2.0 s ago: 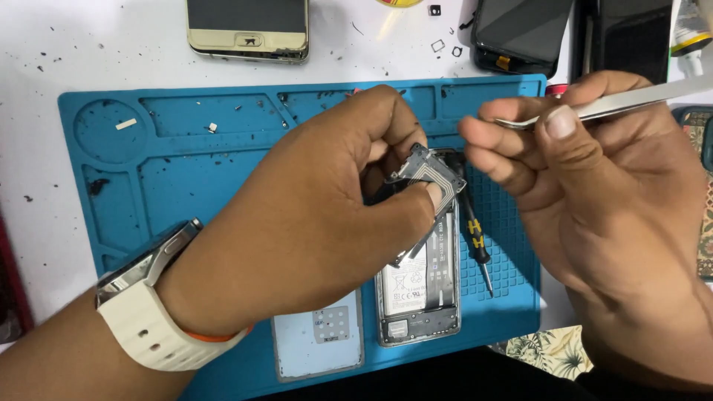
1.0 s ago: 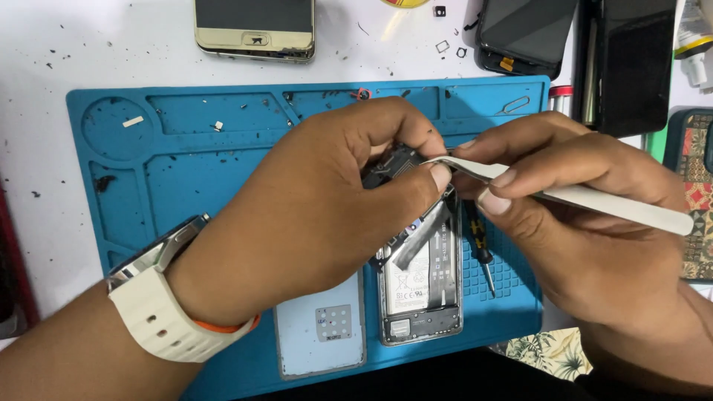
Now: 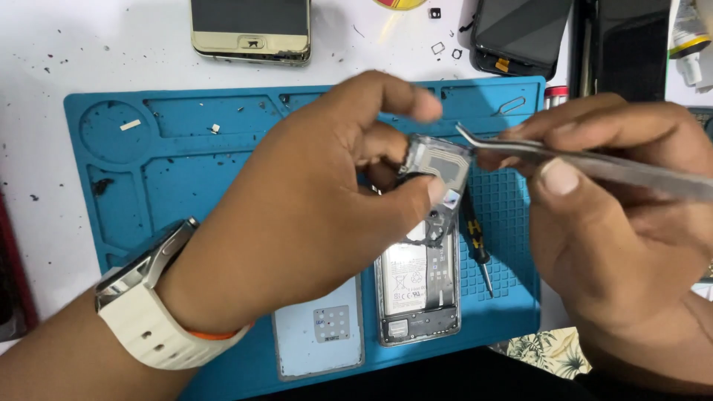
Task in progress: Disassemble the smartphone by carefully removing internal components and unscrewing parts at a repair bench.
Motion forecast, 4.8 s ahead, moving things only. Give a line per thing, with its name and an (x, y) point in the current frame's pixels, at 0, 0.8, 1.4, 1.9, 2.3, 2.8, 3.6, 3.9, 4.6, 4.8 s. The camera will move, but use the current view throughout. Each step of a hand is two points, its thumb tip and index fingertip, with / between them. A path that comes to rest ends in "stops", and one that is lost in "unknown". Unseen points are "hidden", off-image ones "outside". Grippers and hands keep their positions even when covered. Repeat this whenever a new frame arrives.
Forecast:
curved metal tweezers: (602, 167) (594, 201) (610, 175) (614, 183) (610, 210) (598, 227) (567, 245) (580, 224) (552, 199) (561, 208)
black plastic motherboard cover: (432, 189) (450, 181) (458, 163) (462, 157) (439, 216) (431, 218) (402, 198) (405, 203) (418, 213) (441, 225)
left hand: (436, 186)/(437, 123) (424, 214)/(473, 98) (401, 178)/(459, 96) (419, 192)/(435, 134) (429, 179)/(456, 101) (437, 180)/(448, 87) (419, 202)/(451, 76) (421, 208)/(449, 83) (433, 222)/(467, 61) (455, 233)/(461, 79)
right hand: (551, 162)/(567, 136) (545, 186)/(560, 176) (574, 151)/(589, 156) (567, 168)/(591, 157) (577, 195)/(597, 185) (537, 228)/(555, 216) (503, 239)/(511, 225) (518, 201)/(527, 243) (499, 203)/(456, 194) (491, 194)/(484, 216)

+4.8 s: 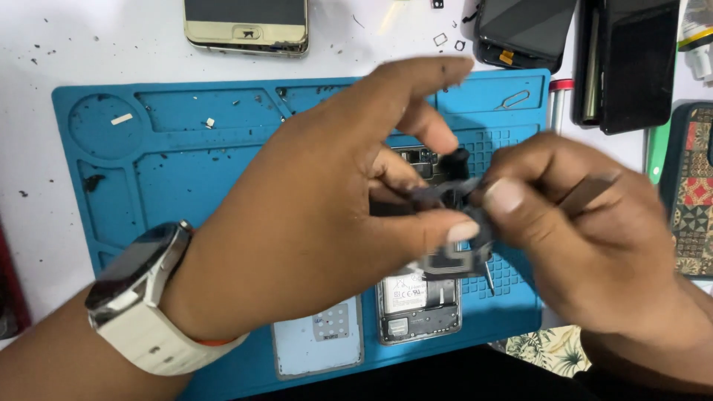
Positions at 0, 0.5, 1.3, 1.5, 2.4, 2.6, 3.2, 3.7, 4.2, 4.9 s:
curved metal tweezers: (570, 206) (624, 194) (609, 172) (598, 174) (619, 156) (613, 160) (599, 187) (590, 168) (591, 175) (615, 185)
black plastic motherboard cover: (446, 223) (440, 199) (429, 201) (425, 200) (425, 202) (428, 204) (433, 204) (438, 228) (444, 232) (431, 208)
left hand: (461, 232)/(469, 70) (453, 205)/(477, 218) (448, 196)/(483, 210) (445, 193)/(467, 205) (448, 185)/(473, 215) (450, 187)/(473, 219) (458, 182)/(478, 215) (469, 191)/(488, 223) (470, 192)/(489, 226) (455, 188)/(476, 224)
right hand: (498, 191)/(489, 214) (674, 143)/(567, 142) (582, 183)/(596, 152) (556, 183)/(592, 175) (615, 165)/(604, 137) (601, 175)/(617, 135) (580, 195)/(629, 177) (567, 185)/(598, 151) (580, 197)/(597, 162) (628, 199)/(622, 156)

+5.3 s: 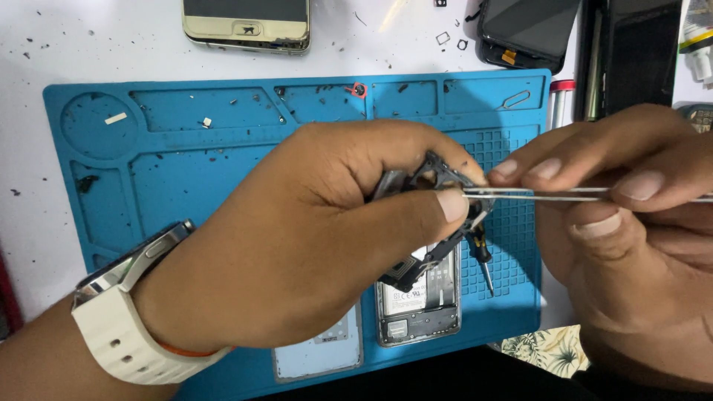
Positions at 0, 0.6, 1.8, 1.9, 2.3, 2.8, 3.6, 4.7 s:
curved metal tweezers: (607, 195) (637, 182) (596, 236) (623, 189) (615, 167) (591, 185) (537, 175) (552, 169)
black plastic motherboard cover: (435, 212) (423, 194) (396, 155) (415, 178) (423, 202) (416, 186) (446, 207) (444, 201)
left hand: (462, 193)/(485, 224) (450, 172)/(478, 188) (454, 196)/(466, 243) (453, 197)/(467, 241) (451, 187)/(466, 228) (443, 177)/(450, 222) (459, 215)/(427, 240) (463, 211)/(425, 235)
right hand: (599, 205)/(631, 183) (631, 194)/(587, 194) (609, 231)/(611, 208) (648, 192)/(643, 173) (619, 176)/(578, 148) (545, 197)/(587, 185) (489, 189)/(485, 190) (494, 186)/(487, 192)

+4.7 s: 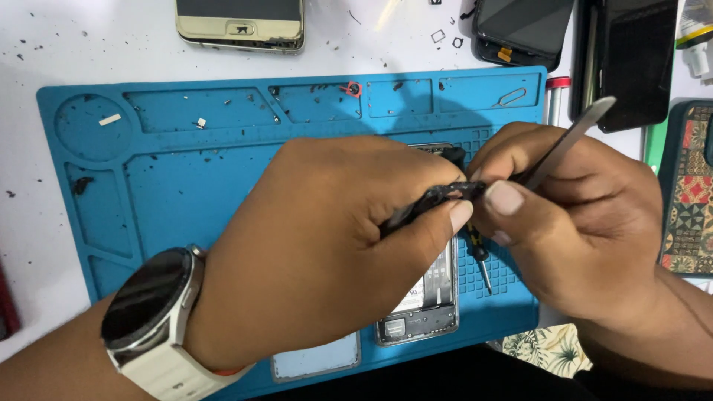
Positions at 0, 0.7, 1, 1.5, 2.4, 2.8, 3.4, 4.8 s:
curved metal tweezers: (544, 167) (533, 174) (542, 164) (514, 210) (546, 167) (550, 164) (561, 178) (573, 181)
black plastic motherboard cover: (437, 200) (439, 204) (435, 196) (435, 201) (433, 191) (443, 199) (468, 210) (485, 224)
left hand: (455, 210)/(417, 234) (451, 209)/(414, 233) (452, 203)/(421, 232) (448, 211)/(390, 236) (457, 201)/(393, 232) (473, 208)/(432, 236) (461, 199)/(429, 238) (455, 229)/(428, 272)
right hand: (487, 184)/(480, 191) (482, 183)/(476, 185) (491, 177)/(478, 179) (493, 170)/(484, 178) (488, 172)/(489, 182) (513, 170)/(501, 176) (514, 179)/(530, 199) (524, 184)/(529, 186)

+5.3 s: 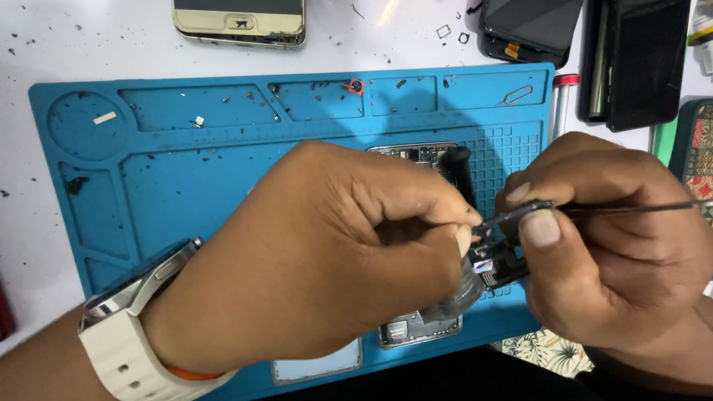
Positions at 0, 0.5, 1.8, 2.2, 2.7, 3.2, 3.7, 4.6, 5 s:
curved metal tweezers: (602, 209) (584, 197) (599, 214) (605, 215) (647, 193) (601, 252) (593, 225) (610, 233) (600, 251)
black plastic motherboard cover: (492, 247) (493, 239) (491, 243) (498, 244) (479, 229) (473, 254) (467, 253) (464, 242) (467, 239)
left hand: (454, 236)/(428, 282) (453, 231)/(444, 287) (450, 242)/(427, 290) (453, 246)/(431, 293) (460, 253)/(433, 297) (453, 246)/(422, 287) (453, 248)/(419, 289) (452, 257)/(411, 294) (452, 249)/(407, 282)
right hand: (535, 209)/(531, 190) (529, 203)/(524, 184) (533, 212)/(540, 189) (542, 209)/(536, 190) (586, 225)/(544, 184) (583, 257)/(621, 241) (575, 235)/(604, 222) (609, 222)/(592, 220) (635, 288)/(618, 276)

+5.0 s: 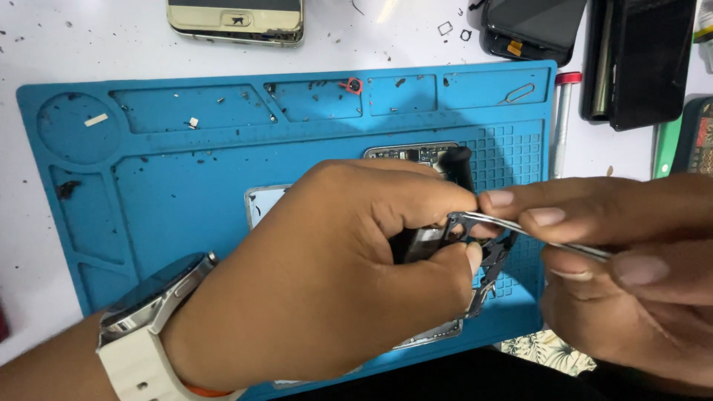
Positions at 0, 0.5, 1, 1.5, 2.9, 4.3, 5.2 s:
curved metal tweezers: (607, 256) (623, 258) (593, 263) (609, 229) (615, 244) (616, 271) (623, 224)
black plastic motherboard cover: (470, 245) (475, 247) (462, 245) (468, 245) (471, 252) (475, 261) (470, 257)
left hand: (455, 255)/(408, 290) (453, 250)/(402, 286) (454, 250)/(400, 283) (455, 250)/(409, 289) (456, 259)/(417, 299) (460, 261)/(428, 300) (464, 245)/(434, 281)
right hand: (642, 294)/(626, 283) (630, 255)/(538, 205) (582, 269)/(520, 220) (587, 238)/(594, 205) (626, 239)/(573, 221) (633, 268)/(574, 234) (607, 230)/(606, 244)

